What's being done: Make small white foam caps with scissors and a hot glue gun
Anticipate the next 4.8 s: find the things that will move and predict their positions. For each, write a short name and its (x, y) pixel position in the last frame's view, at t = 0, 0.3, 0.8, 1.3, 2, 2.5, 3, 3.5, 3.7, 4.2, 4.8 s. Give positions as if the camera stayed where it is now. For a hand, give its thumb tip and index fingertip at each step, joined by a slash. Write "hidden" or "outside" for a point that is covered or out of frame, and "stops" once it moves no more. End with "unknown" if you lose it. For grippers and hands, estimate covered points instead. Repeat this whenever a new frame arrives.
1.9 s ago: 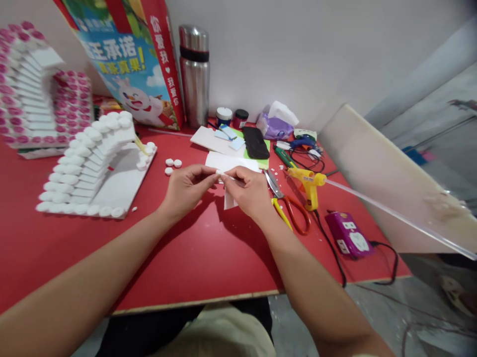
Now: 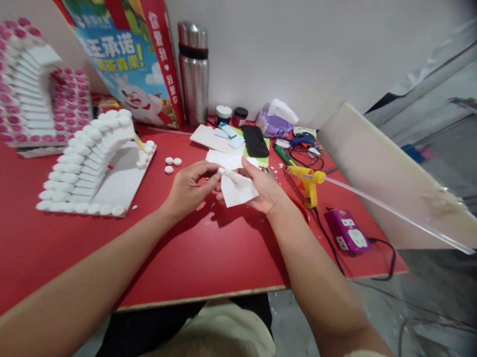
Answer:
white tissue piece rolled into a small cap: (235, 186) (237, 189) (234, 182) (225, 173) (222, 171) (224, 172) (221, 174) (224, 173) (222, 170) (220, 169) (220, 175)
right hand: (235, 158)/(225, 176) (231, 167)/(219, 175) (228, 163)/(222, 178) (219, 173)/(222, 177) (223, 174)/(228, 186) (225, 174)/(222, 183) (223, 177)/(220, 184) (222, 175)/(225, 177) (225, 173)/(229, 180) (221, 173)/(221, 183) (220, 176)/(221, 187)

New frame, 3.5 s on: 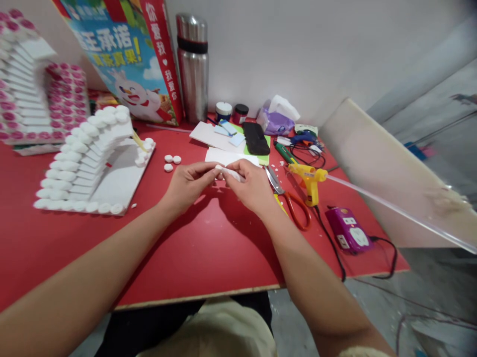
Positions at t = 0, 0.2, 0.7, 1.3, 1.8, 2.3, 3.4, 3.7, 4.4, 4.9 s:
right hand: (223, 173)/(226, 174) (225, 171)/(229, 178) (222, 171)/(221, 181) (220, 173)/(221, 185) (223, 169)/(225, 178) (234, 155)/(222, 171) (224, 169)/(225, 179) (222, 171)/(219, 180) (224, 173)/(224, 180) (221, 171)/(223, 177)

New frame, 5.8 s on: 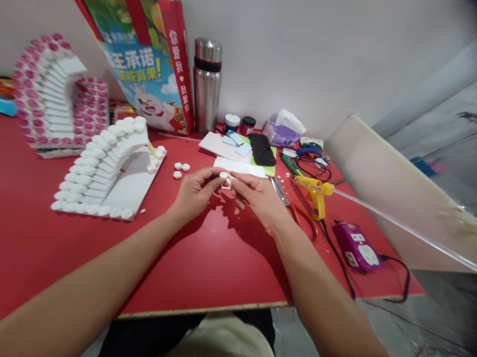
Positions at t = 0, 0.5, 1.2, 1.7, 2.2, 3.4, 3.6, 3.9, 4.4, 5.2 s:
left hand: (226, 178)/(230, 175) (232, 180)/(232, 173) (231, 184)/(233, 179) (228, 181)/(231, 179) (228, 182)/(232, 178) (231, 184)/(225, 178) (232, 187)/(223, 181) (233, 194)/(221, 185) (230, 189)/(224, 183) (223, 176)/(225, 173)
right hand: (230, 179)/(224, 178) (233, 182)/(230, 191) (233, 185)/(230, 195) (233, 178)/(228, 182) (237, 173)/(230, 180) (233, 183)/(227, 185) (231, 187)/(224, 188) (231, 188)/(223, 194) (228, 187)/(221, 193) (233, 175)/(224, 180)

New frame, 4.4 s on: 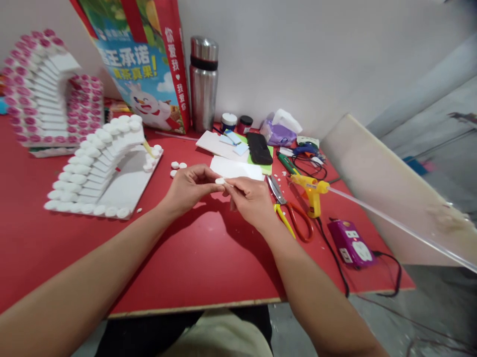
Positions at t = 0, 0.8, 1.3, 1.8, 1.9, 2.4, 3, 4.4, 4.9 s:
white tissue piece rolled into a small cap: (220, 181) (219, 174) (223, 181) (222, 179) (222, 179) (225, 178) (224, 178) (226, 185) (229, 186)
left hand: (227, 187)/(221, 181) (219, 174)/(222, 172) (224, 184)/(228, 177) (222, 182)/(228, 178) (223, 182)/(228, 178) (228, 182)/(229, 178) (226, 182)/(229, 176) (227, 185)/(226, 187) (229, 186)/(226, 188)
right hand: (225, 186)/(218, 192) (229, 173)/(221, 179) (231, 176)/(227, 182) (229, 186)/(232, 180) (227, 185)/(231, 180) (230, 179)/(231, 185) (230, 183)/(229, 188) (229, 185)/(230, 182) (241, 168)/(239, 179)

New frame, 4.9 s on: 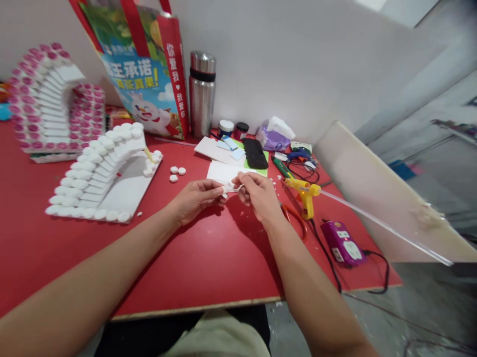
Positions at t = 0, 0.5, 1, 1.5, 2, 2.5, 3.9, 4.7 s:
white tissue piece rolled into a small cap: (227, 189) (224, 186) (220, 183) (212, 174) stops
yellow hot glue gun: (305, 192) (306, 194) (313, 190) (257, 176) (257, 182) (249, 187) (251, 186) (245, 189)
left hand: (227, 190)/(224, 192) (224, 188)/(221, 190) (220, 184)/(219, 187) (213, 174)/(208, 180) stops
right hand: (238, 173)/(236, 183) (302, 202)/(310, 215) (301, 194)/(305, 202) (249, 182)/(245, 189) (247, 186)/(246, 199) (241, 190)/(242, 204) (242, 190)/(239, 199) (235, 194)/(239, 208)

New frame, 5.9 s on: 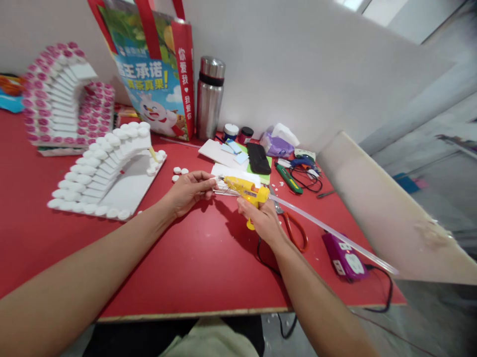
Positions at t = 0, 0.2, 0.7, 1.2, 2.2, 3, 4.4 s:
white tissue piece rolled into a small cap: (218, 180) (219, 181) (219, 181) (216, 179) (217, 179) (222, 184) (222, 192)
yellow hot glue gun: (249, 192) (250, 193) (253, 191) (275, 195) (306, 200) stops
left hand: (219, 181)/(214, 183) (219, 182)/(215, 184) (219, 182)/(214, 185) (216, 179)/(211, 183) (215, 179)/(212, 183) (221, 185)/(217, 187) (225, 197)/(220, 195)

